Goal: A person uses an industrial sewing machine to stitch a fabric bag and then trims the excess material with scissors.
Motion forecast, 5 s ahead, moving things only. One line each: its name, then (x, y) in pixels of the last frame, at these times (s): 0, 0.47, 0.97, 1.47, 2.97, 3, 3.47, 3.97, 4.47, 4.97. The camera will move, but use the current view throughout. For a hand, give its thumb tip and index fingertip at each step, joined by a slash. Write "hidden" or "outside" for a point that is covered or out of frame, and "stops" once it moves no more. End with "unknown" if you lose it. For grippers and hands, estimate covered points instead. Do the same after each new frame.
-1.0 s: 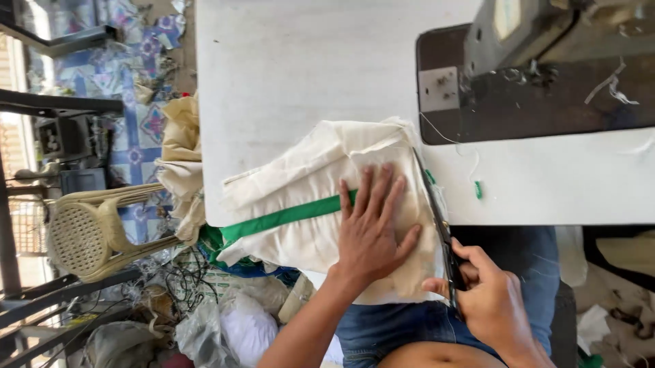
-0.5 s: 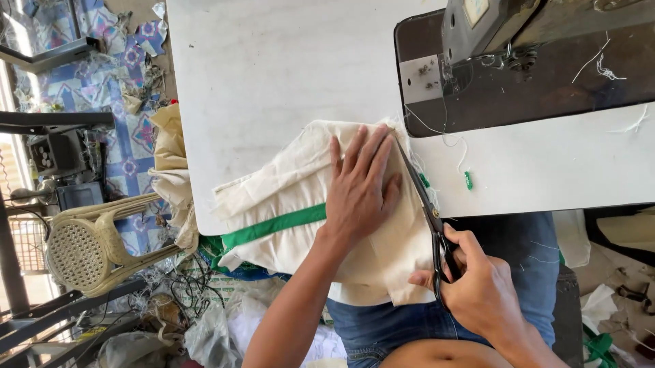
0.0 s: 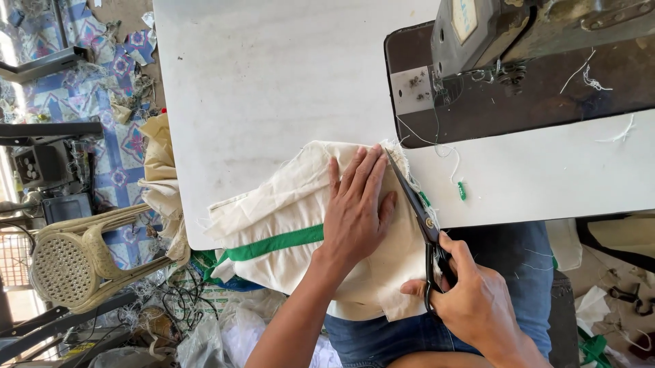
cream fabric bag with green handles: (319, 227) (318, 230) (290, 172) (287, 166) (277, 147) (272, 148) (271, 143) (272, 126) (266, 150) (287, 171)
black tailor scissors: (428, 227) (427, 220) (463, 279) (436, 273) (445, 280) (443, 273) (456, 290) (498, 277) (481, 263) (484, 249)
left hand: (392, 191)/(386, 157) (393, 197)/(388, 163) (375, 138)/(389, 96) (376, 133)/(381, 77) (335, 132)/(322, 132) (327, 150)/(318, 151) (291, 150)/(277, 124) (334, 47)/(362, 44) (344, 161)/(336, 138) (395, 197)/(396, 187)
right hand: (404, 288)/(441, 239) (405, 282)/(438, 235) (467, 327)/(465, 302) (479, 330)/(440, 310) (485, 344)/(456, 288) (488, 338)/(455, 282) (524, 328)/(471, 290) (544, 311)/(514, 286) (511, 328)/(493, 279) (486, 311)/(490, 266)

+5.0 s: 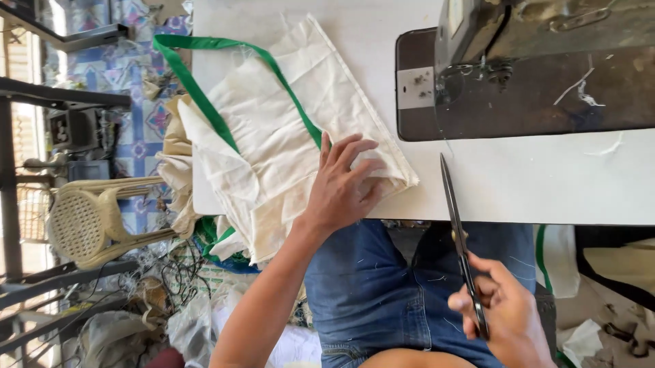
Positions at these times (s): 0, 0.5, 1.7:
cream fabric bag with green handles: (287, 143) (288, 144) (302, 143)
black tailor scissors: (461, 243) (434, 237) (432, 236)
left hand: (382, 181)/(383, 170) (388, 180)/(389, 182) (402, 200)/(401, 202)
right hand: (454, 299)/(465, 261) (414, 292)/(446, 243) (412, 289)/(441, 240)

